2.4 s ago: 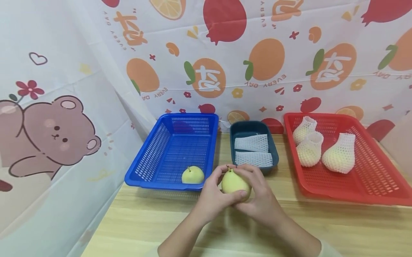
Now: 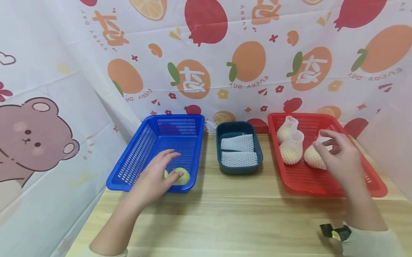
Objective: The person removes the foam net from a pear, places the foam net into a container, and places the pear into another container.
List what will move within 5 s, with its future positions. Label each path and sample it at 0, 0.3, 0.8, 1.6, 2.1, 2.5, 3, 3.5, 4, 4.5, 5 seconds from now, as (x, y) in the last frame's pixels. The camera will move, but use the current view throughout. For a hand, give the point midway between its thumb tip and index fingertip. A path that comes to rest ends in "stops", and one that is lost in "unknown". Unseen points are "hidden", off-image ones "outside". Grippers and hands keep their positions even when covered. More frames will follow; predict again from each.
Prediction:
yellow pear: (315, 157) (315, 157) (315, 157) (315, 157) (320, 155) (328, 151) (300, 175) (258, 203) (241, 211) stops
white foam net: (317, 153) (317, 153) (317, 153) (315, 153) (320, 150) (328, 146) (300, 171) (257, 198) (239, 205) stops
left hand: (172, 164) (216, 176) (283, 186) (287, 189) (287, 190) (286, 189) (250, 183) (243, 191) (232, 200) stops
right hand: (307, 136) (324, 132) (316, 138) (310, 148) (314, 143) (328, 141) (302, 167) (254, 194) (234, 200) (237, 195) (236, 195)

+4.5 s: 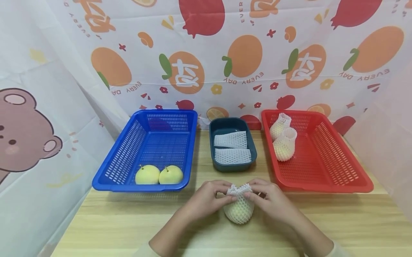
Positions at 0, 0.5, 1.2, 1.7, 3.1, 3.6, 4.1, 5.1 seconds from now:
white foam net: (239, 204) (238, 204) (237, 203) (238, 199) (235, 187) (231, 182) (231, 176) (234, 139)
left hand: (227, 198) (229, 198) (230, 194) (231, 191) (227, 183) (221, 178) (213, 172) (228, 189)
right hand: (232, 194) (231, 194) (229, 197) (224, 196) (222, 194) (221, 190) (228, 180) (239, 137)

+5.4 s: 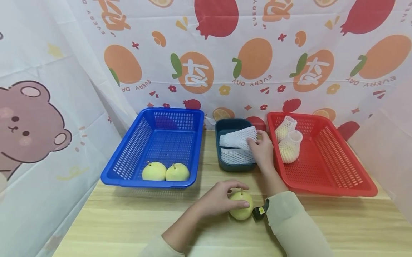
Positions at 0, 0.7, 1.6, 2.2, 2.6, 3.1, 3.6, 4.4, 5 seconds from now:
yellow pear: (240, 206) (239, 204) (239, 205) (233, 198) (227, 187) (223, 174) (222, 165) (211, 159) (167, 149)
left hand: (239, 197) (240, 195) (238, 195) (233, 187) (223, 174) (211, 158) (209, 156) (200, 153) (162, 144)
right hand: (241, 134) (238, 139) (224, 150) (226, 147) (222, 155) (211, 168) (212, 165) (201, 159) (172, 168)

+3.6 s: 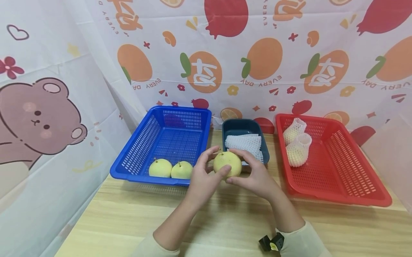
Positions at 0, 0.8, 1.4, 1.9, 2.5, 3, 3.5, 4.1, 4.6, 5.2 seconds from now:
yellow pear: (227, 165) (215, 159) (173, 147) (155, 148) (153, 156) stops
left hand: (214, 155) (205, 152) (168, 142) (146, 142) (144, 150) (143, 147) (146, 135) (246, 176) (286, 192) (288, 190)
right hand: (217, 165) (206, 158) (178, 166) (175, 179) unknown

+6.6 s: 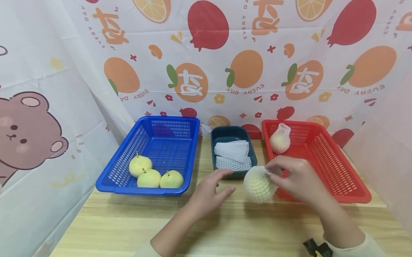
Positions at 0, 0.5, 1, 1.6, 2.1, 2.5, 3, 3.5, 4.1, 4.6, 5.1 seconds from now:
yellow pear: (259, 186) (237, 206) (234, 206) stops
white foam net: (259, 183) (237, 203) (234, 203) (235, 202) (235, 202) (235, 201) (235, 201) (234, 200) (235, 198) (235, 193) (235, 187)
left hand: (225, 180) (223, 191) (223, 195) (219, 194) (218, 193) (218, 193) (220, 194) (221, 192) (225, 189) (222, 185) (221, 188)
right hand: (255, 173) (229, 191) (223, 192) (231, 194) (233, 192) (233, 188) (229, 194) (228, 191) (223, 182) (224, 190) (226, 183)

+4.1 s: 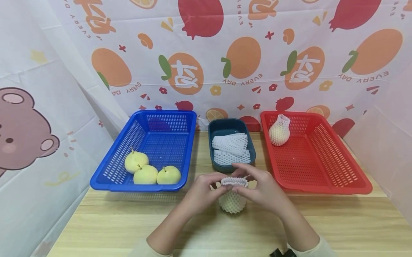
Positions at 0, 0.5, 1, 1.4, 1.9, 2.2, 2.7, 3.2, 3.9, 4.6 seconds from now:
yellow pear: (232, 200) (232, 200) (231, 200) (231, 201) (231, 201) (229, 200) (230, 199) (221, 198) stops
white foam net: (233, 195) (233, 189) (233, 183) (229, 176) (230, 168) (237, 153) (245, 151) (223, 119) (220, 131) (219, 130)
left hand: (222, 186) (220, 182) (219, 184) (216, 177) (217, 175) (222, 183) (228, 195) (219, 194) stops
right hand: (221, 178) (222, 186) (224, 179) (222, 177) (219, 172) (226, 156) (233, 152) (216, 122) (217, 133) (214, 129)

